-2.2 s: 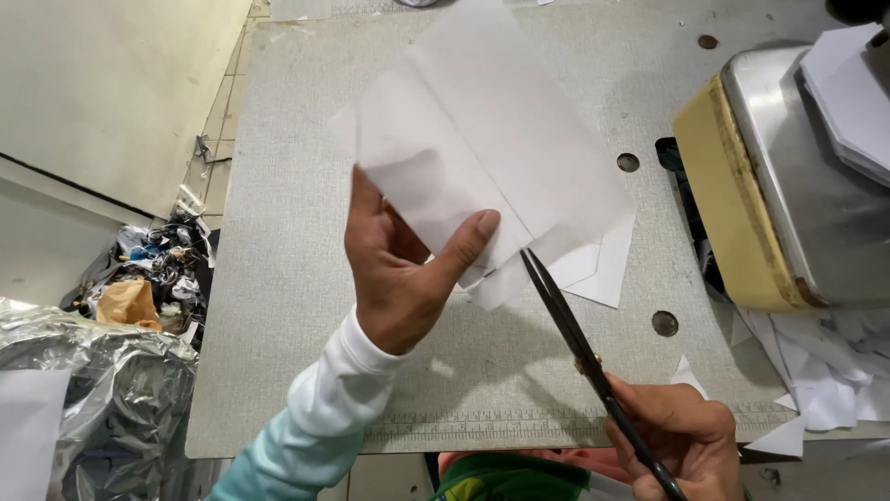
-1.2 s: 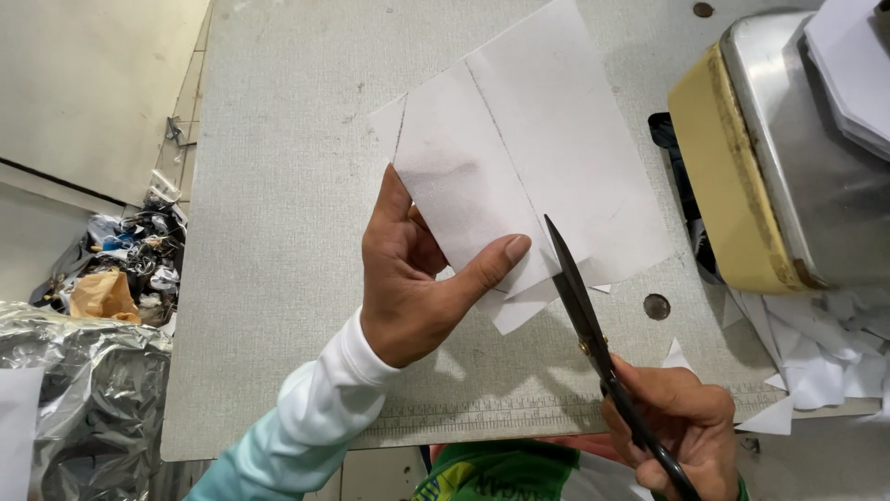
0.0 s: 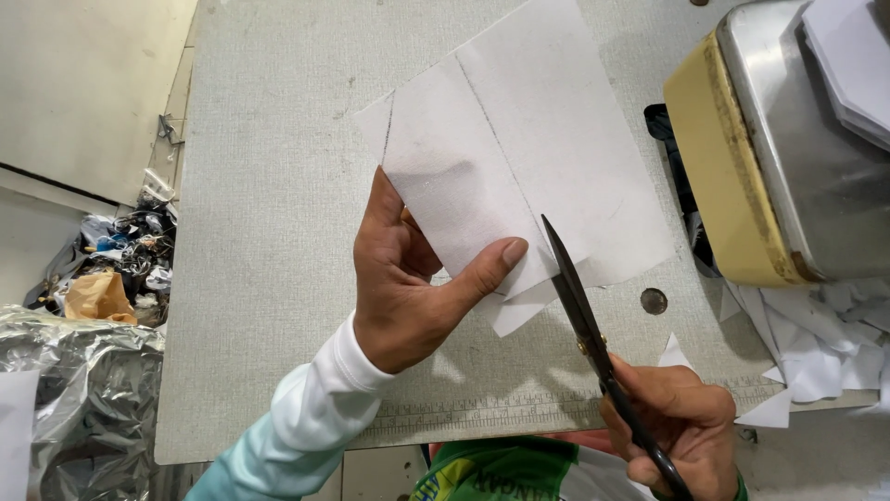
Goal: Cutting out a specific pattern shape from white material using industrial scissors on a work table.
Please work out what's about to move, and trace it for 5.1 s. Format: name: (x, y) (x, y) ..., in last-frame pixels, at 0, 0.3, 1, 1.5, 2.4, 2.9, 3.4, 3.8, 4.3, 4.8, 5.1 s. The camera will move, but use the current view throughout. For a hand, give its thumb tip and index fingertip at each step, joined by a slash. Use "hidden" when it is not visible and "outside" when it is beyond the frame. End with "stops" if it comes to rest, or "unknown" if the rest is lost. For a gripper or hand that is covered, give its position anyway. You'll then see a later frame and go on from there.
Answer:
black tailor scissors: (592, 344) (591, 343) (589, 339) (584, 334) (588, 333) (585, 326) (582, 334) (585, 338) stops
white pattern piece with angled corners: (480, 170) (480, 171) (478, 168) (474, 170) (491, 180) (489, 180) (476, 191) (489, 212) (488, 210) (492, 220) (494, 220)
left hand: (518, 252)/(449, 151) (518, 252)/(452, 153) (515, 248)/(446, 144) (515, 247)/(448, 145) (531, 266)/(472, 150) (528, 262)/(469, 145) (485, 214)/(473, 212) (502, 234)/(487, 235) (503, 235)/(489, 236) (512, 249)/(501, 238) (513, 247)/(503, 243)
right hand: (630, 466)/(617, 351) (626, 464)/(616, 351) (622, 452)/(619, 349) (612, 444)/(617, 342) (623, 449)/(613, 344) (611, 439)/(615, 339) (612, 441)/(615, 346) (620, 447)/(615, 347) stops

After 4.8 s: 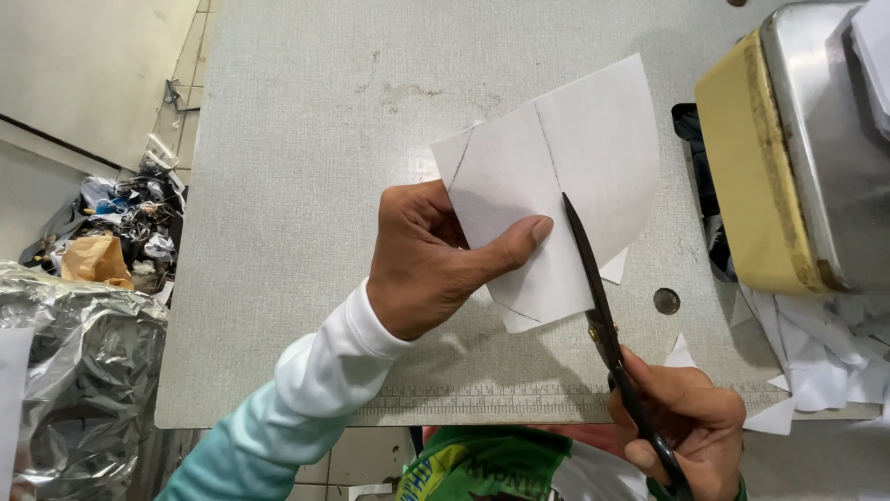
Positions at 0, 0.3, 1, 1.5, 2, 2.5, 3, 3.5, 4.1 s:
white pattern piece with angled corners: (523, 202) (525, 202) (530, 217) (526, 218) (521, 257) (528, 264) (531, 273) (533, 280) (539, 288)
left hand: (542, 233)/(530, 222) (543, 231)/(531, 226) (554, 242)/(535, 243) (549, 243)/(537, 236) (526, 204)/(504, 235) (536, 219)/(505, 251) (543, 226)/(502, 260) (549, 233)/(522, 256) (557, 243)/(525, 265)

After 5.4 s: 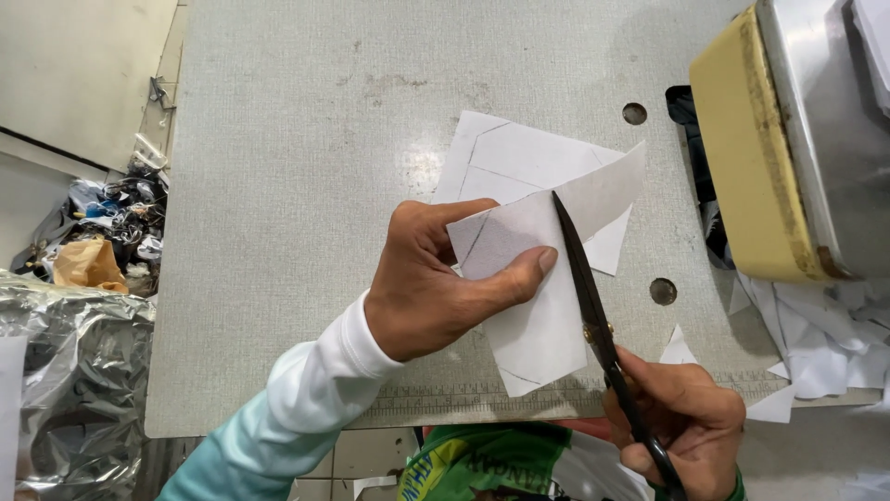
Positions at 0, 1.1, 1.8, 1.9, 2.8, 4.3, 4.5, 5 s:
black tailor scissors: (598, 331) (618, 306) (629, 290) (617, 288) (678, 265) (600, 326) stops
white pattern piece with angled corners: (528, 299) (507, 285) (568, 372) (568, 371) (577, 291) (448, 189) stops
left hand: (553, 252)/(487, 284) (547, 265)/(507, 260) (575, 396)/(542, 372) (572, 395)/(546, 372) (602, 326)/(569, 335) (510, 222)/(486, 192) (513, 223)/(490, 199) (513, 226)/(492, 205)
right hand: (624, 448)/(627, 343) (625, 422)/(648, 327) (597, 401)/(643, 302) (589, 381)/(633, 303) (621, 353)/(689, 291) (635, 443)/(626, 340) (635, 450)/(621, 345) (632, 455)/(625, 344)

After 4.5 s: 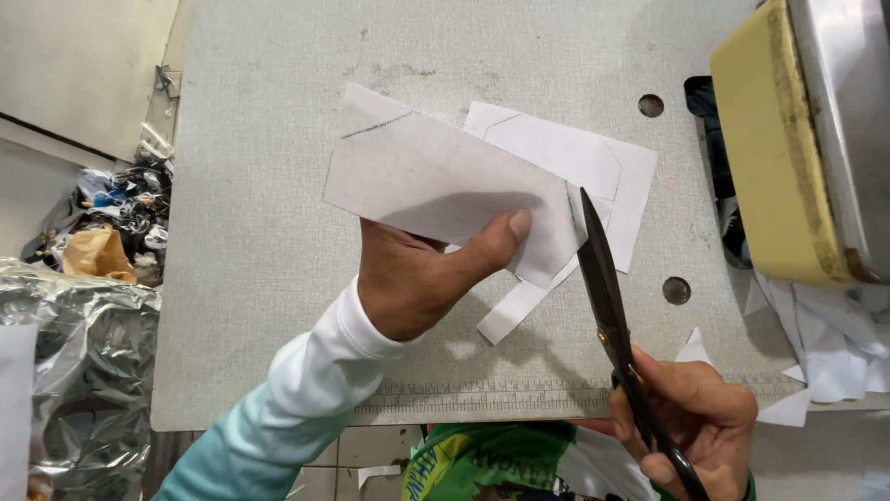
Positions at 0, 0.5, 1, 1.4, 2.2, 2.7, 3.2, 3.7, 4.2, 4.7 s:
black tailor scissors: (613, 334) (613, 334) (611, 333) (612, 334) (611, 331) (611, 333) (612, 334) (619, 312) (625, 316) (626, 325)
white pattern piece with angled corners: (456, 184) (455, 183) (452, 183) (452, 184) (446, 179) (445, 182) (456, 198) (470, 171) (520, 195) (529, 204)
left hand: (529, 221)/(505, 195) (529, 224)/(507, 202) (528, 223)/(511, 199) (529, 223)/(506, 200) (523, 219)/(509, 202) (524, 224)/(513, 224) (538, 239)/(524, 250) (516, 233)/(528, 190) (538, 226)/(519, 173) (533, 218)/(534, 174)
right hand: (650, 457)/(636, 347) (647, 462)/(640, 346) (643, 463)/(641, 346) (631, 454)/(641, 347) (628, 450)/(641, 345) (624, 452)/(641, 349) (630, 458)/(639, 351) (625, 428)/(649, 331) (642, 448)/(649, 333) (650, 454)/(654, 341)

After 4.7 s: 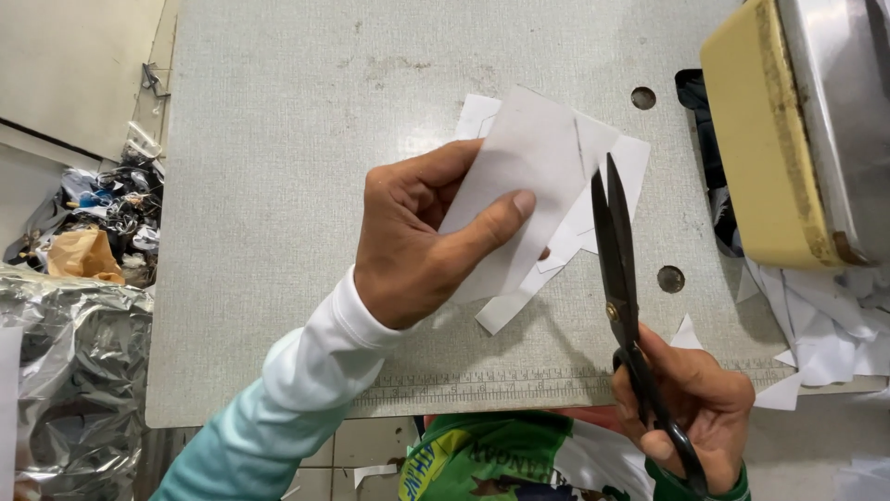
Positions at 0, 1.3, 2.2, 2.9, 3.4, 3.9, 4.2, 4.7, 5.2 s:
black tailor scissors: (622, 310) (614, 303) (617, 305) (618, 304) (621, 306) (635, 290) (648, 275) (669, 252) hidden
white pattern piece with angled corners: (526, 188) (531, 207) (537, 208) (544, 219) (541, 226) (507, 172) (388, 107) (451, 136) (417, 111)
white rectangular offcut: (567, 242) (567, 242) (567, 242) (567, 242) (567, 242) (567, 242) (567, 242) (567, 242) (500, 227)
left hand: (530, 200)/(531, 157) (546, 218)/(547, 186) (551, 222)/(550, 202) (559, 231)/(553, 232) (559, 231)/(549, 236) (521, 186)/(521, 154) (375, 132)/(374, 105) (425, 145)/(423, 121) (390, 110)/(386, 112)
right hand: (647, 435)/(649, 326) (620, 422)/(641, 321) (631, 427)/(646, 323) (631, 425)/(644, 320) (629, 427)/(649, 324) (628, 405)/(658, 308) (620, 338)/(652, 265) (643, 294)/(648, 227) (484, 272)/(519, 190)

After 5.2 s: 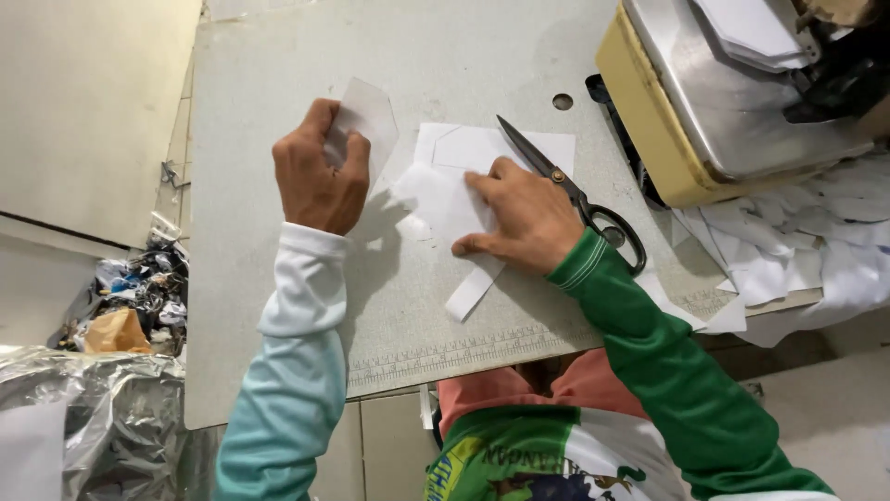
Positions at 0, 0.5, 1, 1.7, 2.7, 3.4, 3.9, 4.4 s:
white pattern piece with angled corners: (364, 125) (381, 135) (321, 132) (578, 49) outside (739, 0) stops
white rectangular offcut: (448, 206) (388, 342) stops
narrow white strip: (473, 288) (365, 444) stops
left hand: (350, 132)/(348, 135) (368, 141)/(365, 131) (305, 118)/(304, 128) outside outside outside unknown
right hand: (451, 254)/(470, 186) (467, 219)/(497, 209) (469, 167)/(503, 169) (591, 61)/(581, 81) (537, 142)/(553, 152) (531, 140)/(546, 146) (508, 137)/(512, 137) (517, 140)/(524, 137)

